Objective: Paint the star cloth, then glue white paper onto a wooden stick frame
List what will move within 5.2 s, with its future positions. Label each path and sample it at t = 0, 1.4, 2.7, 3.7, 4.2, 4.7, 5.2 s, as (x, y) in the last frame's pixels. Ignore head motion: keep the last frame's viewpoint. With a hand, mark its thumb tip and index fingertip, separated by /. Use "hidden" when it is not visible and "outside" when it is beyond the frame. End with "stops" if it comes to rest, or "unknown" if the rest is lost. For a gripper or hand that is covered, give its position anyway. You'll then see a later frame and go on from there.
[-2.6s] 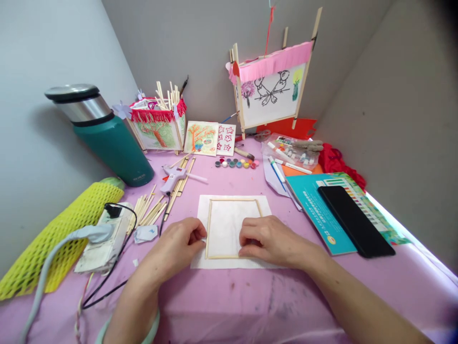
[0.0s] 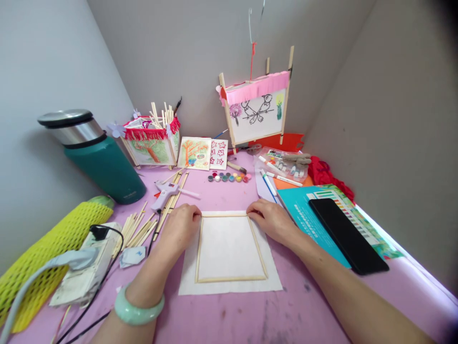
right hand: (252, 212)/(248, 216) (257, 216)/(255, 221) (253, 217)/(255, 223) (252, 222)/(258, 227) (254, 223)/(258, 231) (255, 226)/(260, 234) (258, 228)/(260, 235)

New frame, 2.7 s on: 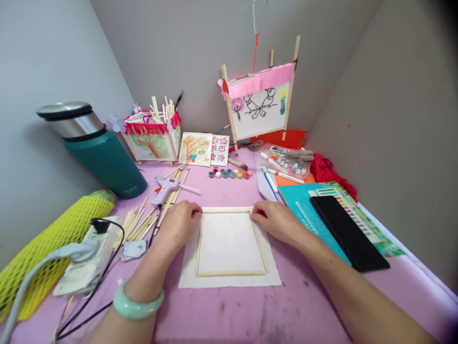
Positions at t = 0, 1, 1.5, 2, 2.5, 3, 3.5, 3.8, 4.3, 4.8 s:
left hand: (197, 212)/(202, 213) (199, 211)/(201, 214) (199, 211)/(201, 214) (200, 210)/(201, 215) (200, 210)/(201, 215) (200, 209)/(201, 215) (200, 210)/(200, 216) (201, 210)/(201, 215) (210, 210)/(214, 207) (217, 210)/(222, 211)
right hand: (254, 214)/(256, 219) (252, 218)/(258, 223) (254, 219)/(259, 227) (255, 222)/(261, 230) (258, 224)/(261, 231) (259, 224)/(260, 228) (256, 222)/(259, 227) stops

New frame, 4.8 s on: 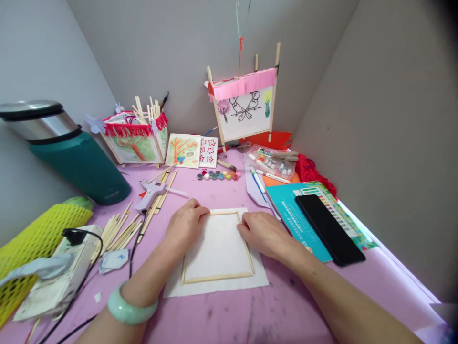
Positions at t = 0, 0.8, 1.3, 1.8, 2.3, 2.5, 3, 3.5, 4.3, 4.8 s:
left hand: (205, 213)/(210, 213) (205, 213)/(211, 214) (204, 214)/(211, 214) (204, 213)/(209, 211) (185, 212)/(188, 213) (186, 215)/(187, 218) (186, 218)/(186, 222) (193, 226)/(183, 237) (189, 234)/(181, 243) (189, 233)/(182, 247)
right hand: (243, 222)/(247, 229) (243, 222)/(247, 229) (241, 238)/(240, 243) (245, 223)/(247, 230) (245, 223)/(252, 233) (244, 222)/(251, 232) (243, 223)/(249, 232) (224, 226)/(227, 230) (209, 280)/(212, 277) (208, 279)/(212, 279)

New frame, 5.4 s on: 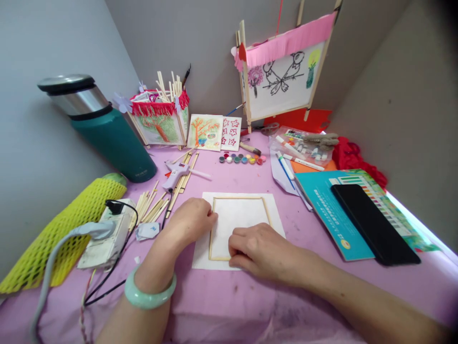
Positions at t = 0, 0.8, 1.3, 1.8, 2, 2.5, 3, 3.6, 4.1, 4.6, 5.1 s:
white paper sheet: (239, 225) (242, 233) stops
left hand: (213, 214)/(207, 225) (213, 214)/(209, 224) (213, 214)/(209, 226) (214, 214)/(209, 226) (213, 214)/(208, 227) (214, 214)/(208, 227) (213, 215)/(209, 222) (214, 215)/(210, 219) (213, 216)/(211, 210) (214, 216)/(215, 199) (215, 216)/(216, 201)
right hand: (233, 258)/(237, 258) (233, 195)/(230, 195) (231, 195)/(231, 199) (232, 195)/(232, 199) (232, 196)/(232, 199) (232, 195)/(233, 199) (232, 196)/(233, 200) (232, 197)/(233, 200) (231, 196)/(232, 200) (231, 196)/(231, 199) (233, 193)/(231, 195)

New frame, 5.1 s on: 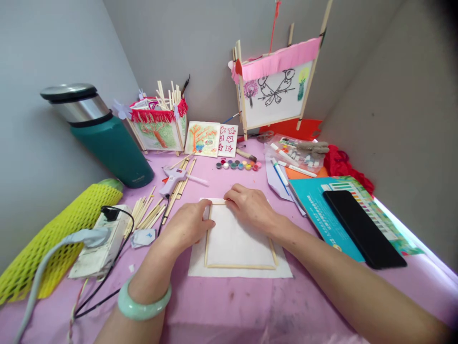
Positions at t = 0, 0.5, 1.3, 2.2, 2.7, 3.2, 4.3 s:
left hand: (211, 222)/(213, 207) (212, 220)/(213, 206) (211, 220)/(213, 206) (214, 217)/(213, 207) (203, 196)/(200, 206) (211, 196)/(207, 206) (208, 192)/(202, 202)
right hand: (229, 199)/(228, 200) (270, 197)/(265, 201) (265, 202)/(258, 204) (264, 202)/(257, 205) (266, 190)/(263, 194) (261, 197)/(258, 204) (256, 200)/(255, 209)

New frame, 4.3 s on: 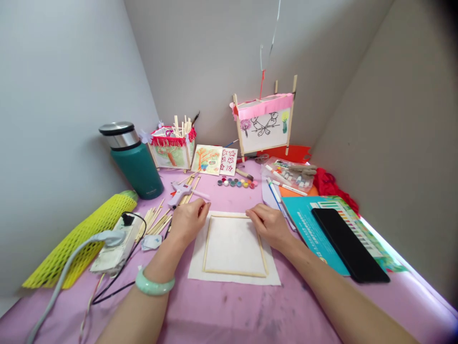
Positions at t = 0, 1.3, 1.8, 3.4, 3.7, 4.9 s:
right hand: (249, 212)/(249, 221) (250, 213)/(252, 223) (250, 214)/(254, 225) (249, 218)/(251, 230) (248, 219)/(250, 230) (247, 222)/(250, 233)

